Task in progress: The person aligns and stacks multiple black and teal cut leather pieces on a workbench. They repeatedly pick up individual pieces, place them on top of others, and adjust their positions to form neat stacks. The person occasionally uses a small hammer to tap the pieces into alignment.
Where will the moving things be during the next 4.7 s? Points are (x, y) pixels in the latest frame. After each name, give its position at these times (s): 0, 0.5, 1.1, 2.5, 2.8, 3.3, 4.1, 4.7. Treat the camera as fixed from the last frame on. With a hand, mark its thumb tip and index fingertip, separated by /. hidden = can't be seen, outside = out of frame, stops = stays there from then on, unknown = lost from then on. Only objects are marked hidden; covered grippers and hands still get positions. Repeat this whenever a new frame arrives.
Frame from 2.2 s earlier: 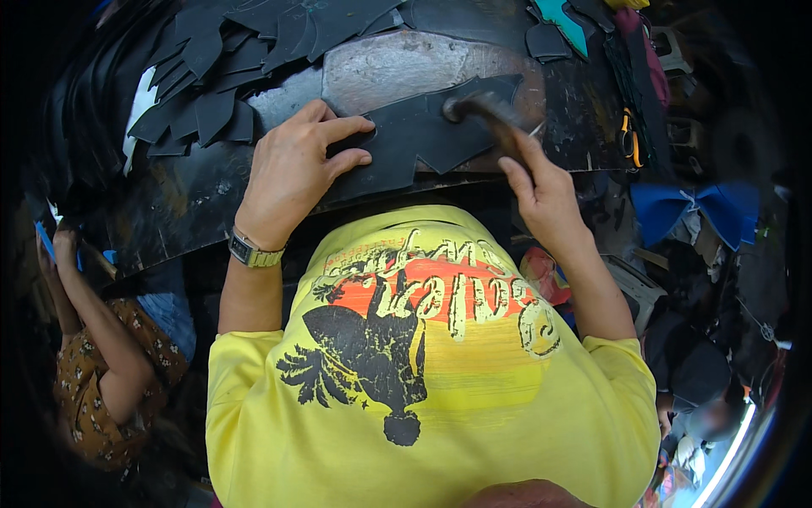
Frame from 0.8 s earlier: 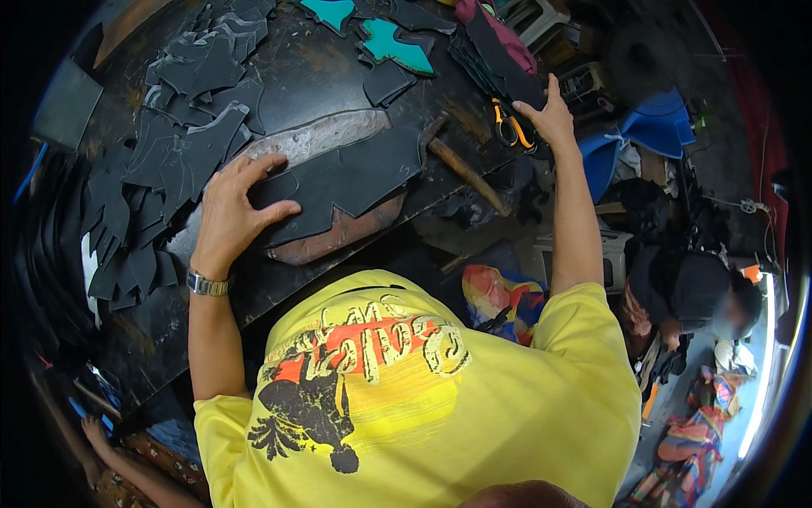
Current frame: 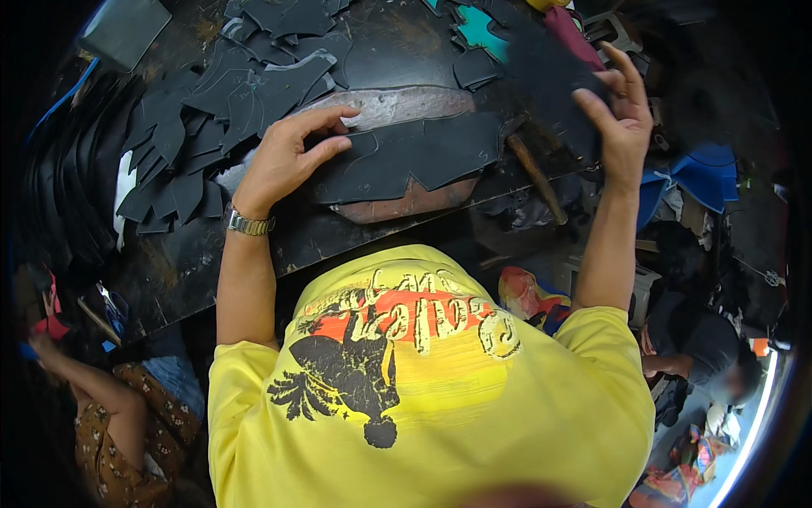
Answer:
stack of long black leather panels: (406, 156) (428, 195) (384, 178) (419, 171) (419, 171) (419, 171) (386, 168) (385, 163)
long black leather panel: (556, 89) (360, 196) (371, 190) hidden hidden hidden hidden hidden
bunch of long black leather panels: hidden hidden (565, 82) (492, 50) (340, 114) (302, 143) (367, 189) (366, 184)
left hand: (346, 145)/(349, 112) (325, 204)/(347, 140) (315, 201)/(342, 141) (378, 169)/(380, 102) (325, 121)/(377, 104) (242, 147)/(262, 118) (285, 203)/(281, 190) (289, 207)/(282, 195)
right hand: (573, 99)/(599, 52) (408, 156)/(389, 121) (574, 115)/(591, 82) (516, 109)/(536, 44) (387, 180)/(381, 96) (381, 133)/(370, 90) (575, 110)/(583, 100) (555, 108)/(575, 87)

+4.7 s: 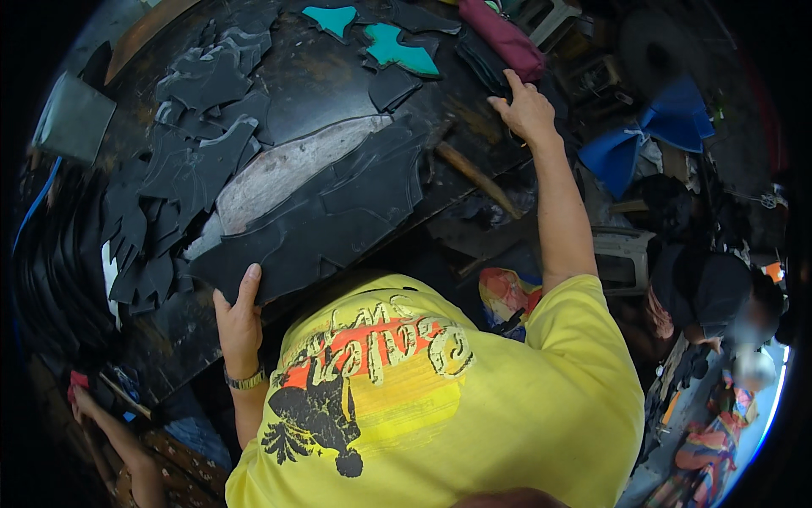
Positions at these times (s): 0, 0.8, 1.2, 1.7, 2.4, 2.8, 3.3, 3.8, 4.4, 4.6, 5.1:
stack of long black leather panels: (324, 206) (313, 220) (311, 221) (311, 220) (307, 234) (328, 255) (329, 278) (329, 288) (314, 259) (312, 255) (315, 239)
bunch of long black leather panels: (315, 229) (308, 237) (309, 236) (306, 253) hidden hidden hidden hidden hidden hidden hidden
left hand: (249, 267)/(243, 257) (254, 267)/(253, 255) (261, 268)/(257, 256) (271, 277)/(269, 267) (201, 309)/(240, 288) (272, 303)/(263, 274) (272, 314)/(263, 290) (276, 328)/(266, 309) (261, 299)/(258, 289) (252, 286)/(261, 272) (188, 323)/(252, 280)
right hand: (492, 98)/(508, 71) (522, 72)/(523, 54) (494, 89)/(502, 60) (388, 225)/(367, 183) (412, 251)/(403, 243) (414, 237)/(410, 228) (413, 249)/(409, 239) (408, 248)/(400, 241) (384, 200)/(374, 190) (383, 199)/(374, 187) (423, 273)/(413, 251)

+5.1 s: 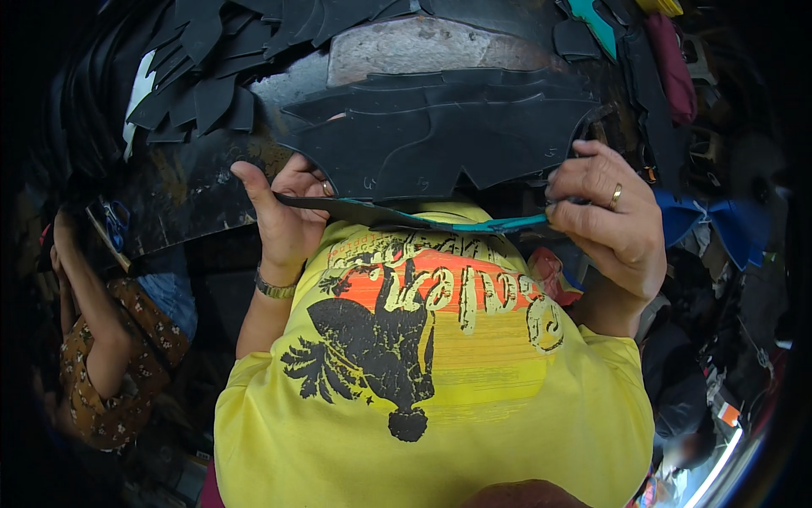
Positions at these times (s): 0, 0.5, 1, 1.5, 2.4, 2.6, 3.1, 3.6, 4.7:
stack of long black leather panels: (438, 137) (437, 139) (424, 133) (418, 126) (437, 120) (437, 116) (426, 116) (425, 116) (446, 117)
long black leather panel with teal lining: hidden hidden hidden hidden (640, 79) (644, 83) (658, 99) stops
left hand: (223, 172)/(327, 147) (227, 162)/(342, 141) (308, 172)/(307, 138) (340, 131)/(337, 123) (323, 94)/(323, 75) (319, 96)/(318, 77) (313, 95)/(312, 78) (311, 94)/(309, 74) (345, 95)/(280, 47)
right hand: (560, 242)/(563, 216) (564, 251)/(567, 232) (540, 123)/(541, 109) (506, 119)/(519, 85) (632, 127)/(654, 113) (654, 123)/(658, 114) (674, 127)/(670, 121) (663, 123)/(663, 118) (669, 145)/(676, 123)

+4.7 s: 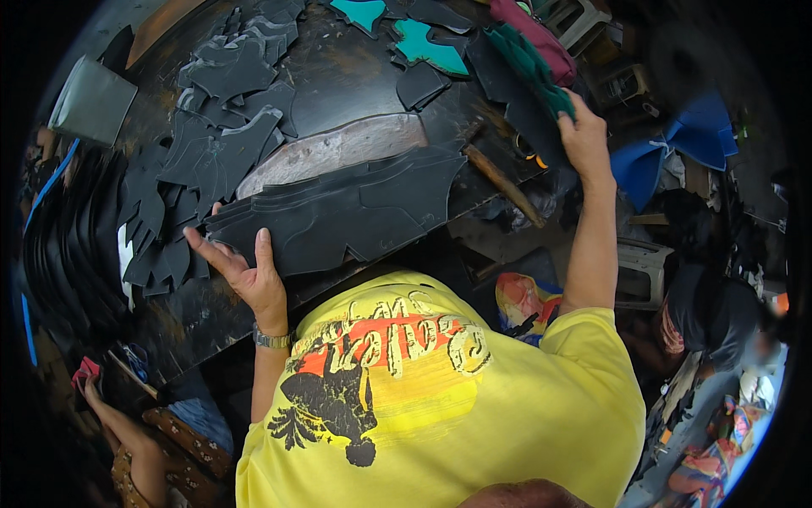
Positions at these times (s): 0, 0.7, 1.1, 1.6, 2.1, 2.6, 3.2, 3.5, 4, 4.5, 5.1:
stack of long black leather panels: (340, 213) (343, 247) (324, 244) (328, 246) (332, 244) (327, 249) (345, 227) (349, 227) (351, 225) (323, 230) (293, 222)
long black leather panel with teal lining: (527, 79) (333, 201) (348, 199) (348, 203) hidden hidden hidden hidden hidden hidden hidden
long black leather panel with teal lining: hidden hidden (541, 60) (539, 52) (347, 197) (341, 199) (354, 202) (356, 201) (353, 200) hidden hidden
long black leather panel with teal lining: hidden (511, 104) (511, 104) (511, 104) (511, 104) (511, 104) (495, 70) (514, 81) (519, 71) (303, 190) hidden
left hand: (261, 230)/(203, 212) (269, 238)/(269, 231) (249, 233)/(271, 240) (259, 230)/(274, 235) (260, 230)/(275, 235) (259, 230)/(272, 244) (257, 230)/(266, 250) (256, 232)/(266, 248) (257, 232)/(267, 250) (279, 230)/(231, 207) (288, 267)/(225, 224)
right hand: (562, 114)/(559, 89) (401, 225)/(372, 192) (553, 105)/(546, 79) (545, 108)/(543, 84) (414, 240)/(382, 195) (403, 248)/(384, 180) (509, 105)/(525, 58) (519, 106)/(540, 78) (559, 108)/(561, 91) (384, 232)/(369, 172) (387, 213)/(340, 172)

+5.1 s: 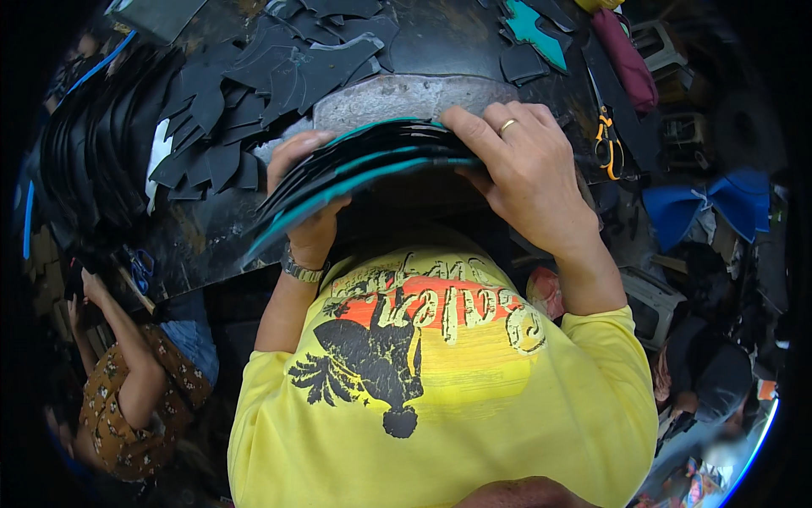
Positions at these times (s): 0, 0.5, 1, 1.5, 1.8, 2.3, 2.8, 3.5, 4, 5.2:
stack of long black leather panels: (381, 150) (379, 143) (389, 147) (386, 148) (387, 150) (390, 148) (393, 147) (399, 78) outside outside
left hand: (360, 195)/(300, 132) (340, 169)/(263, 131) (350, 171)/(313, 138) (352, 173)/(315, 141) (353, 175)/(316, 141) (353, 177)/(317, 142) (358, 173)/(304, 121) (353, 164)/(304, 115) (384, 197)/(380, 178) (387, 208)/(384, 196)
right hand: (474, 171)/(450, 115) (449, 166)/(411, 112) (481, 164)/(443, 150) (460, 177)/(443, 162) (455, 181)/(443, 165) (460, 169)/(461, 132) (469, 171)/(454, 117) (479, 134)/(469, 81) outside outside

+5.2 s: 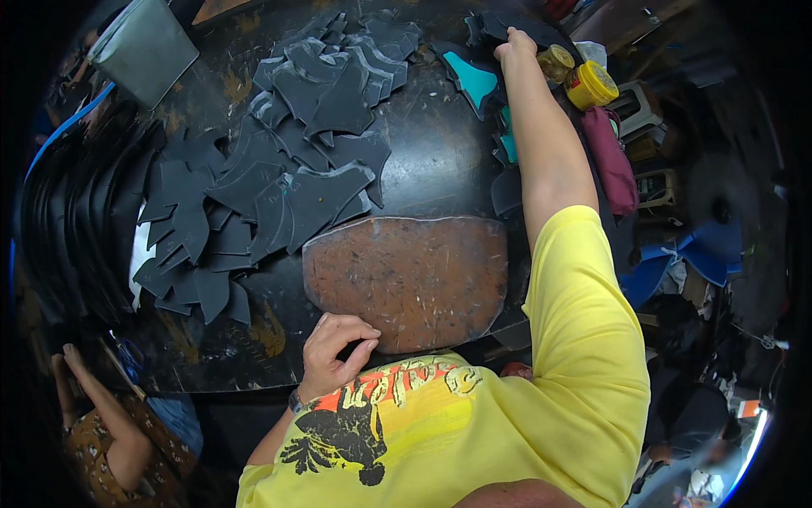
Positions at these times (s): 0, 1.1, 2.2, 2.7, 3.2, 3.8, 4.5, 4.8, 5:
small teal leather piece with black border: (472, 81) (471, 67) (351, 279) (354, 286) (356, 278) (352, 250) (358, 285) (351, 324) (365, 317)
winged black leather piece with teal lining: hidden (508, 70) (452, 238) (461, 216) (440, 243) (563, 316) (455, 273) (472, 273) (490, 255)
small black leather piece: hidden hidden (421, 253) (421, 224) (400, 257) (418, 275) (403, 259) stops
left hand: (374, 342)/(372, 333) (370, 336)/(370, 328) (339, 300)/(327, 261) (332, 316)/(334, 277) (347, 315)/(338, 280) (391, 304)/(398, 266) (324, 307)/(339, 293) (347, 297)/(352, 271) (356, 285)/(359, 250)
right hand: (507, 27)/(511, 32) (479, 46)/(493, 26) (467, 235)/(479, 191) (479, 223)/(496, 172) (464, 256)/(476, 188) (569, 329)/(572, 293) (476, 254)/(468, 240) (498, 253)/(492, 233) (516, 243)/(509, 222)

